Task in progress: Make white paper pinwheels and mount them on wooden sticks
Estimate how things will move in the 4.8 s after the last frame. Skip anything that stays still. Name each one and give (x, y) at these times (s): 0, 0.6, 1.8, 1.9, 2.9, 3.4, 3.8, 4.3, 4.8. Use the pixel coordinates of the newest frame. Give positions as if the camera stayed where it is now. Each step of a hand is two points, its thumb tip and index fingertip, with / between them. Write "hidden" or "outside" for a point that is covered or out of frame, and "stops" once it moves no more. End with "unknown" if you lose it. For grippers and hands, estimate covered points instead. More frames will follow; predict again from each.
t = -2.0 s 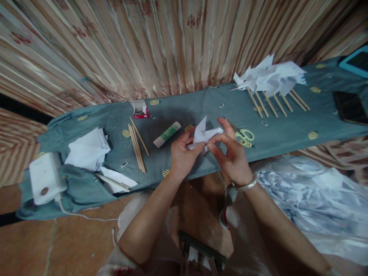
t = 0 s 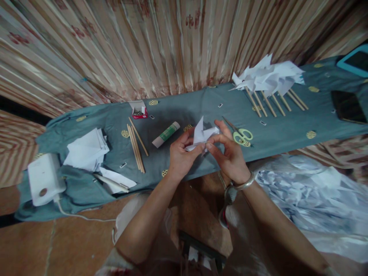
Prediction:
white paper pinwheel: (202, 136) (205, 139) (208, 146) (209, 146) stops
left hand: (207, 145)/(199, 130) (206, 145)/(202, 132) (208, 149)/(205, 148) (208, 148)/(205, 148) (207, 148)/(205, 150) (207, 148)/(205, 149) (209, 149)/(205, 149) (211, 151)/(206, 148) (213, 152)/(208, 148)
right hand: (207, 145)/(207, 147) (210, 142)/(217, 132) (207, 154)/(208, 145) stops

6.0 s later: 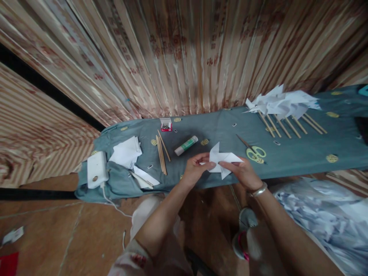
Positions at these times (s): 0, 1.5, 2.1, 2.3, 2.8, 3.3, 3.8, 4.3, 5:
white paper pinwheel: (221, 161) (242, 161) (231, 180) (231, 176) (225, 172) (224, 169) (224, 169) (228, 165) (219, 168)
wooden stick: (164, 146) hidden (213, 182) (218, 180) (217, 184) (215, 183) (215, 184) (212, 187) (213, 202)
right hand: (217, 165)/(218, 161) (241, 163)/(241, 160) (237, 185)/(233, 184) (236, 180)/(233, 177) (233, 174)/(230, 169) (233, 172)/(230, 167) (233, 171)/(231, 167) (231, 166)/(229, 164) (220, 169)/(218, 168)

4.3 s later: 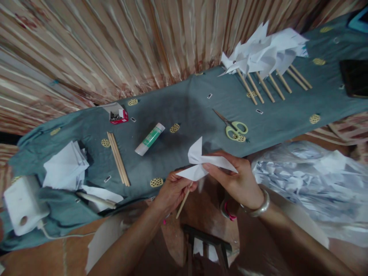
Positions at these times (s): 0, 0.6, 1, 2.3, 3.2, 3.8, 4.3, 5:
white paper pinwheel: (201, 163) (192, 167) (190, 169) (191, 167) (192, 167) (190, 167) (191, 167) (171, 131)
wooden stick: (188, 192) (190, 210) (193, 211) (195, 205) (199, 203) (198, 202) (199, 204) (186, 169)
small metal thumbtack: hidden hidden hidden hidden hidden hidden (191, 166) (171, 131)
left hand: (201, 178)/(199, 179) (198, 188)/(195, 186) (196, 187)/(193, 188) (196, 184)/(198, 184) (197, 182)/(200, 182) (198, 182)/(200, 183) (196, 182)/(199, 182) (184, 149)/(184, 147)
right hand: (205, 166)/(202, 162) (192, 172)/(192, 165) (191, 168)/(192, 167) (192, 168)/(193, 164) (190, 170)/(193, 164) (190, 173)/(193, 165) (183, 168)/(191, 163) (191, 184)/(194, 182)

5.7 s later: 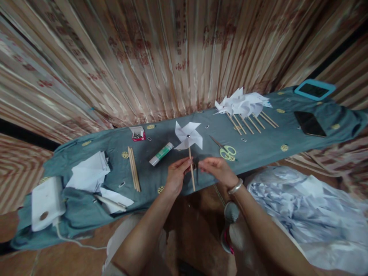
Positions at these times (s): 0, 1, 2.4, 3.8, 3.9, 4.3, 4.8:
white paper pinwheel: (189, 136) (199, 141) (200, 142) (207, 147) (206, 147) (206, 146) (204, 145)
wooden stick: (191, 164) (199, 168) (200, 168) (204, 174) stops
small metal thumbtack: (189, 136) (199, 141) (200, 142) (206, 147) (206, 147) (206, 146) (203, 145)
left hand: (194, 160)/(193, 158) (203, 165)/(200, 163) (204, 167)/(201, 163) (210, 172)/(207, 170) stops
right hand: (198, 163)/(200, 169) (204, 155)/(207, 157) (207, 155)/(210, 158) (220, 148)/(218, 150) (219, 149)/(218, 151) (217, 150)/(216, 153) (209, 154)/(211, 159)

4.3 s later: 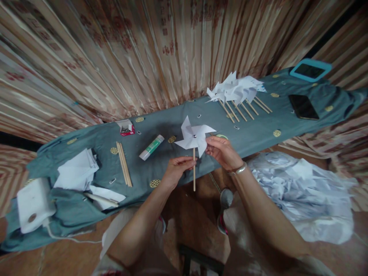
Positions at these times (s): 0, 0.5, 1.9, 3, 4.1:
right hand: (205, 140)/(206, 143) (197, 145)/(201, 150) (212, 136)/(204, 145) (209, 137)/(210, 139) (198, 147)/(198, 151)

